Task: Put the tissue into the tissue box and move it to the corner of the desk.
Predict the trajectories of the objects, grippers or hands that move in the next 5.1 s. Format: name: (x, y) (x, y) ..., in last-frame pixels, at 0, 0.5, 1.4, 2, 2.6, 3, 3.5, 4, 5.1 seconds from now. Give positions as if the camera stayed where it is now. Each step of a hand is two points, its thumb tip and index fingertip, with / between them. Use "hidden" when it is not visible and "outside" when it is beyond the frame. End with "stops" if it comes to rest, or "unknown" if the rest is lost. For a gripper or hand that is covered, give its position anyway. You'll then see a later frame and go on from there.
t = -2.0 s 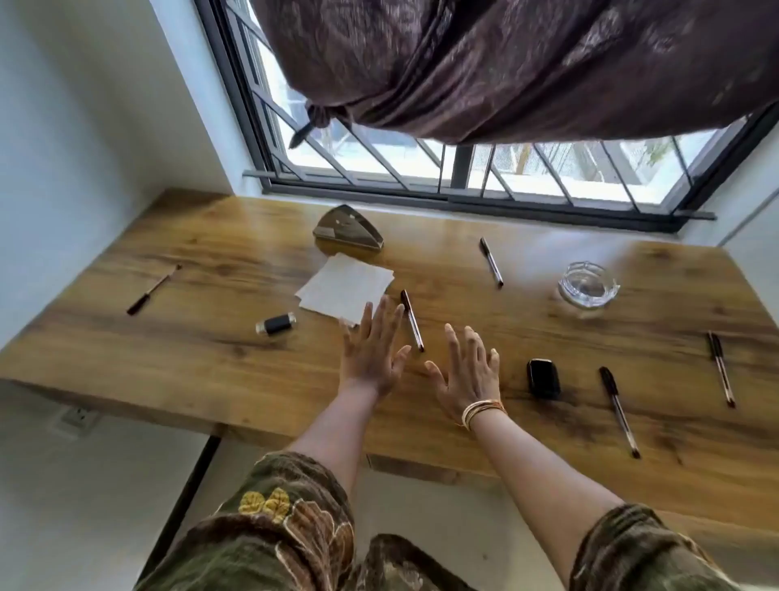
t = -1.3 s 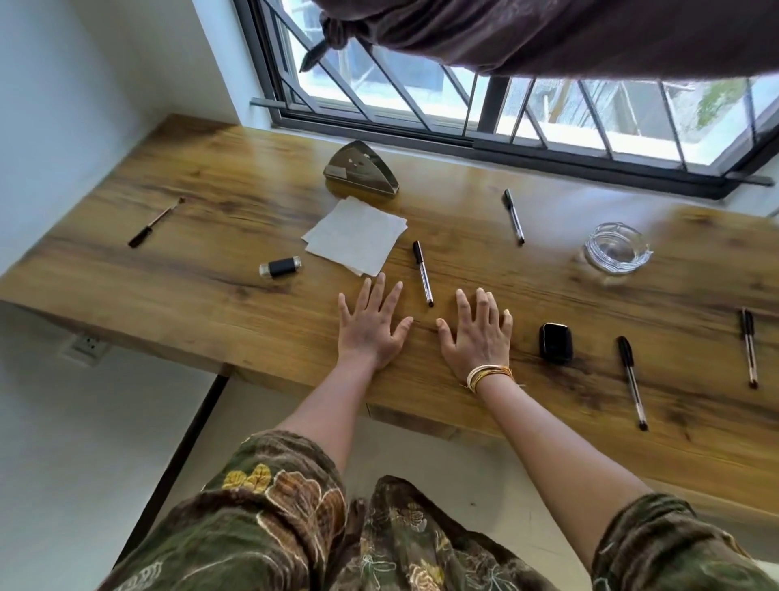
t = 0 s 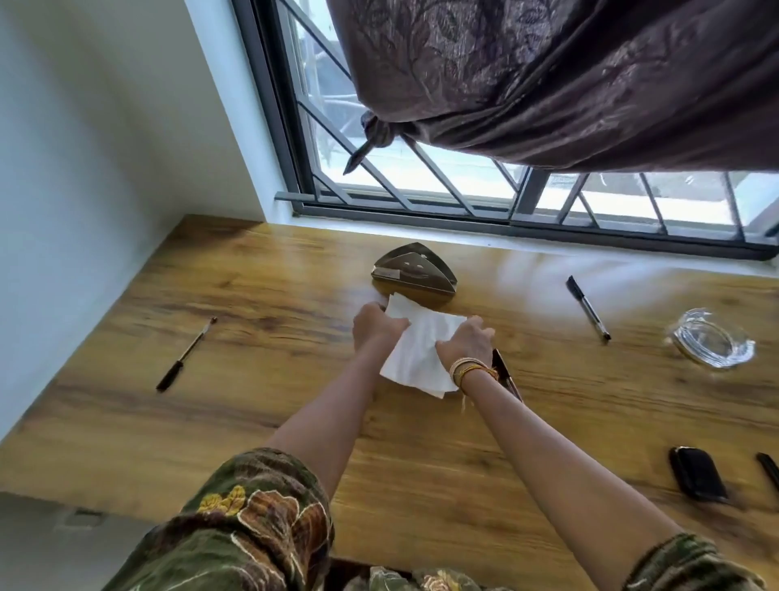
white paper tissues: (420, 345) (415, 331) (408, 279) (413, 230) (413, 252) (415, 255) (410, 258) (307, 280) (145, 235)
triangular metal tissue holder: (414, 269) (414, 269) (414, 269) (414, 269) (414, 269) (414, 269) (409, 276) (311, 300) (158, 246)
left hand: (409, 318)/(389, 313) (399, 313)/(391, 318) (362, 278)/(369, 276) (397, 244)/(379, 226) (379, 255)/(377, 254) (377, 264)/(378, 245) (385, 279)/(380, 274) (288, 308)/(280, 311) (141, 260)/(136, 266)
right hand: (438, 342)/(467, 327) (433, 321)/(438, 327) (437, 289)/(425, 278) (438, 238)/(436, 230) (447, 260)/(445, 253) (442, 273)/(452, 251) (430, 279)/(435, 273) (338, 296)/(348, 302) (211, 260)/(216, 262)

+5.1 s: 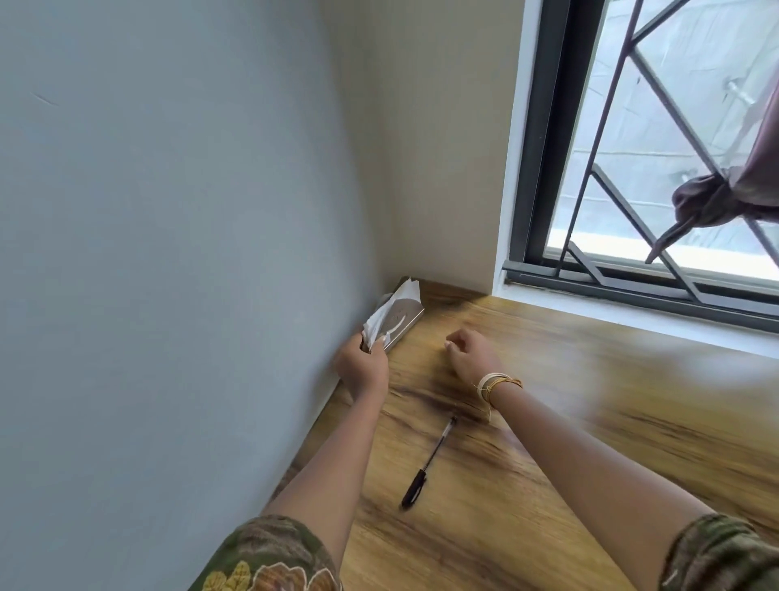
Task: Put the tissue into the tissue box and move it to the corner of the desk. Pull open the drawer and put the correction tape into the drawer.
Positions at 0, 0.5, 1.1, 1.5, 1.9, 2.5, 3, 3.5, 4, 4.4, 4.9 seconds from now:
left hand: (384, 337)/(377, 341) (390, 350)/(375, 341) (493, 457)/(439, 422) outside/(565, 579) outside outside outside outside unknown
right hand: (449, 342)/(448, 342) (457, 360)/(456, 358) (581, 477)/(565, 444) outside/(717, 572) outside outside outside outside unknown

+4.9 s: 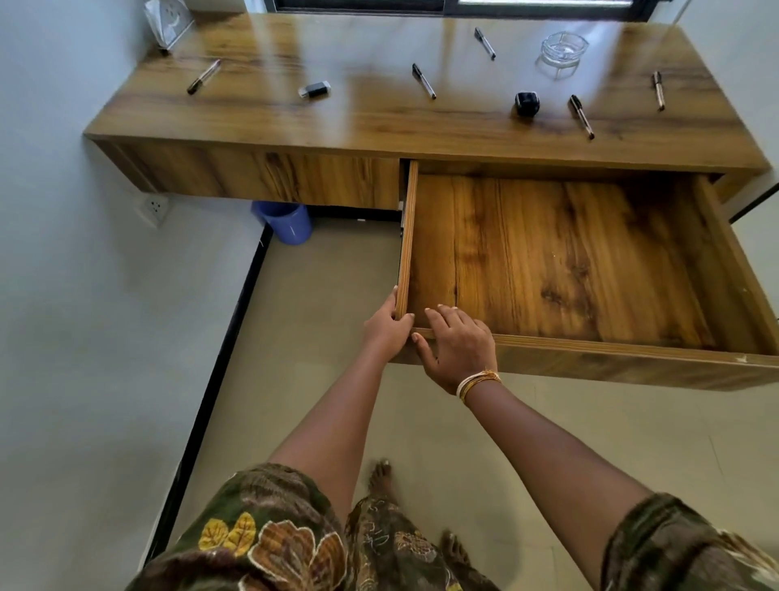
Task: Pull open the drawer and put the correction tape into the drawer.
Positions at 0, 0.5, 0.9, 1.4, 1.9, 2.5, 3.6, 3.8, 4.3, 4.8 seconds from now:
wooden drawer: (578, 274) (580, 269) (572, 307) stops
small black and silver correction tape: (314, 90) (314, 90) (314, 90) (314, 90) (314, 90) (311, 98) (441, 200) stops
left hand: (410, 310)/(391, 286) (396, 310)/(383, 294) (334, 255)/(319, 232) (254, 167)/(240, 147) (265, 117)/(253, 99) (289, 124)/(269, 100) (371, 189)/(388, 124) (375, 192)/(388, 127) (385, 169)/(387, 132) (346, 135)/(356, 125)
right hand: (417, 333)/(433, 313) (411, 336)/(421, 295) (355, 263)/(367, 227) (272, 147)/(289, 128) (302, 96)/(300, 74) (306, 103)/(322, 95) (437, 195)/(451, 214) (438, 198)/(448, 213) (448, 164)/(450, 170) (383, 137)/(392, 137)

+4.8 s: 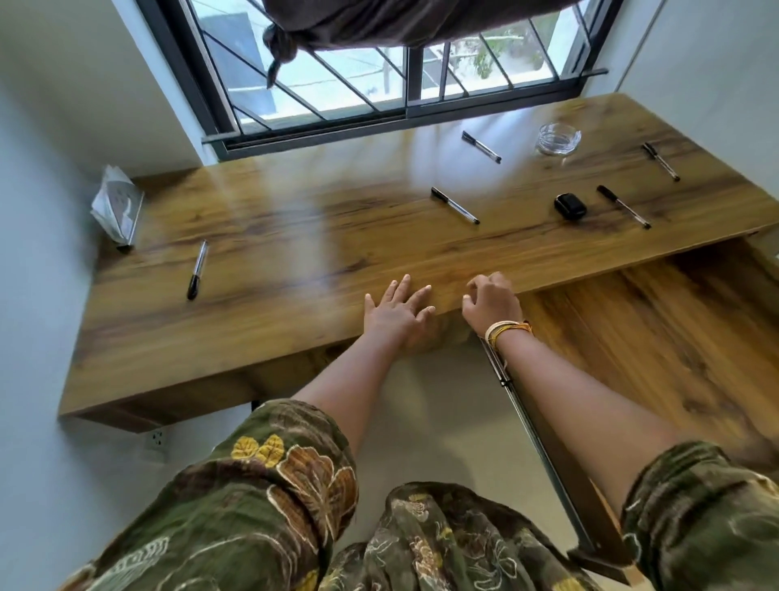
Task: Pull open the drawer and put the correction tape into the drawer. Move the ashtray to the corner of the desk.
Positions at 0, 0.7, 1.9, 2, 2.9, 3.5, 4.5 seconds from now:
clear glass ashtray: (559, 139) (559, 139) (554, 148) (553, 149) (280, 188) (127, 272) (126, 273)
left hand: (431, 308)/(425, 286) (428, 220)/(410, 208) (415, 176)/(413, 161) (415, 176)/(413, 161) (262, 199)/(267, 203) (124, 278)/(121, 289) (107, 283)/(122, 291)
right hand: (469, 296)/(472, 289) (483, 215)/(494, 206) unknown

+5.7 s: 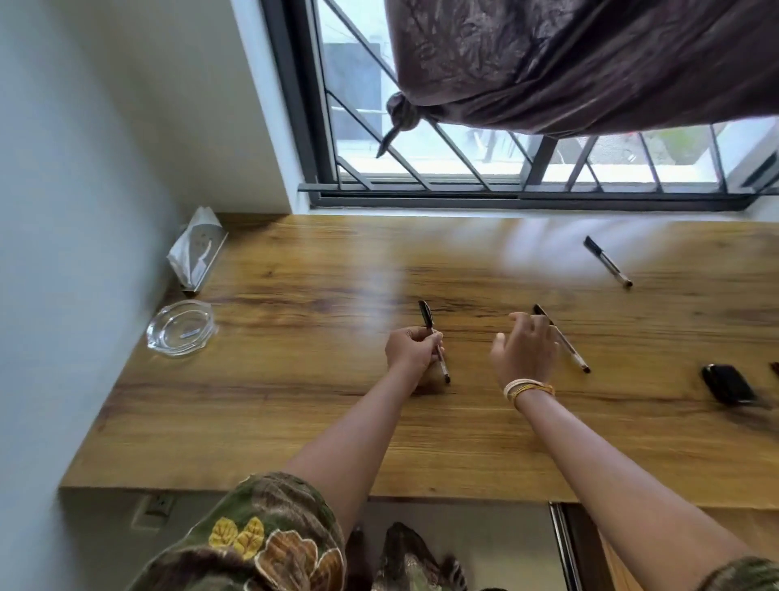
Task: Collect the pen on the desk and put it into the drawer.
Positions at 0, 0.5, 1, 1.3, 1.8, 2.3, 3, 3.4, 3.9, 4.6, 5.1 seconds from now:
clear pen with black cap: (435, 341) (433, 341) (427, 323) (432, 307) (459, 293) (472, 279) (456, 291) (454, 312) (559, 366) (628, 404) (628, 405)
clear pen with black cap: (562, 339) (513, 327) (435, 323) (438, 308) (466, 292) (479, 277) (463, 290) (460, 312) (567, 365) (641, 406) (640, 406)
clear pen with black cap: (607, 261) (607, 261) (607, 261) (607, 261) (607, 261) (600, 252) (470, 289) (467, 312) (572, 364) (648, 405) (647, 407)
clear pen with black cap: hidden outside outside outside outside outside outside outside outside outside (762, 384)
left hand: (438, 336)/(439, 338) (441, 338)/(435, 339) (436, 329)/(436, 327) (445, 310)/(440, 308) (471, 286)/(464, 286) (484, 272)/(474, 275) (470, 295)/(466, 294) (475, 317)/(467, 316) (581, 365)/(565, 359) (658, 407)/(630, 397) (658, 407)/(634, 399)
right hand: (508, 339)/(520, 324) (525, 340)/(527, 338) (443, 330)/(441, 326) (446, 317)/(443, 309) (503, 281)/(503, 279) (582, 266)/(606, 261) (481, 302)/(476, 292) (482, 326)/(474, 312) (611, 371)/(602, 360) outside outside

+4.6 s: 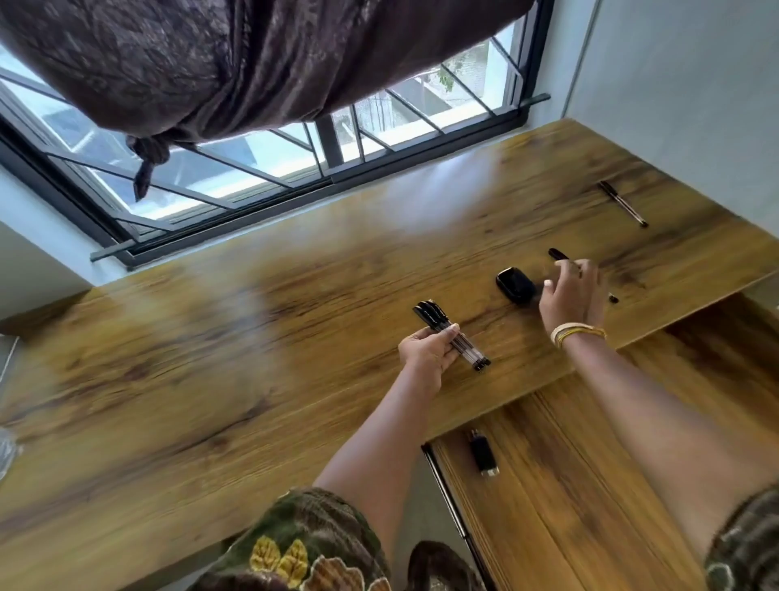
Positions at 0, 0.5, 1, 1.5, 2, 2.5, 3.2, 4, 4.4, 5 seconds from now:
clear pen with black cap: (447, 338) (447, 338) (413, 315) (386, 259) (432, 236) (428, 240) (430, 239) (363, 307) (336, 346) (382, 398)
clear pen with black cap: (453, 335) (453, 335) (419, 315) (391, 259) (436, 236) (434, 239) (435, 238) (367, 305) (342, 344) (389, 395)
clear pen with black cap: (459, 331) (459, 332) (421, 313) (391, 254) (440, 229) (439, 230) (440, 231) (367, 300) (341, 343) (391, 403)
clear pen with black cap: (579, 273) (551, 271) (436, 309) (410, 260) (449, 243) (444, 249) (445, 247) (388, 303) (366, 336) (412, 373)
clear pen with black cap: (623, 203) (623, 203) (623, 203) (623, 203) (623, 203) (623, 203) (519, 242) (378, 295) (361, 342) (408, 389)
left hand: (460, 331)/(445, 330) (460, 331)/(449, 330) (430, 309)/(417, 308) (406, 260)/(398, 260) (447, 229)/(440, 235) (445, 231)/(438, 238) (445, 231)/(437, 236) (380, 296)/(377, 298) (360, 337)/(337, 340) (412, 394)/(406, 386)
right hand: (552, 285)/(562, 270) (563, 291)/(562, 270) (442, 312)/(436, 302) (409, 258)/(405, 251) (505, 215)/(502, 210) (557, 197)/(571, 195) (549, 214)/(550, 202) (384, 291)/(374, 280) (379, 337)/(366, 324) (428, 395)/(409, 397)

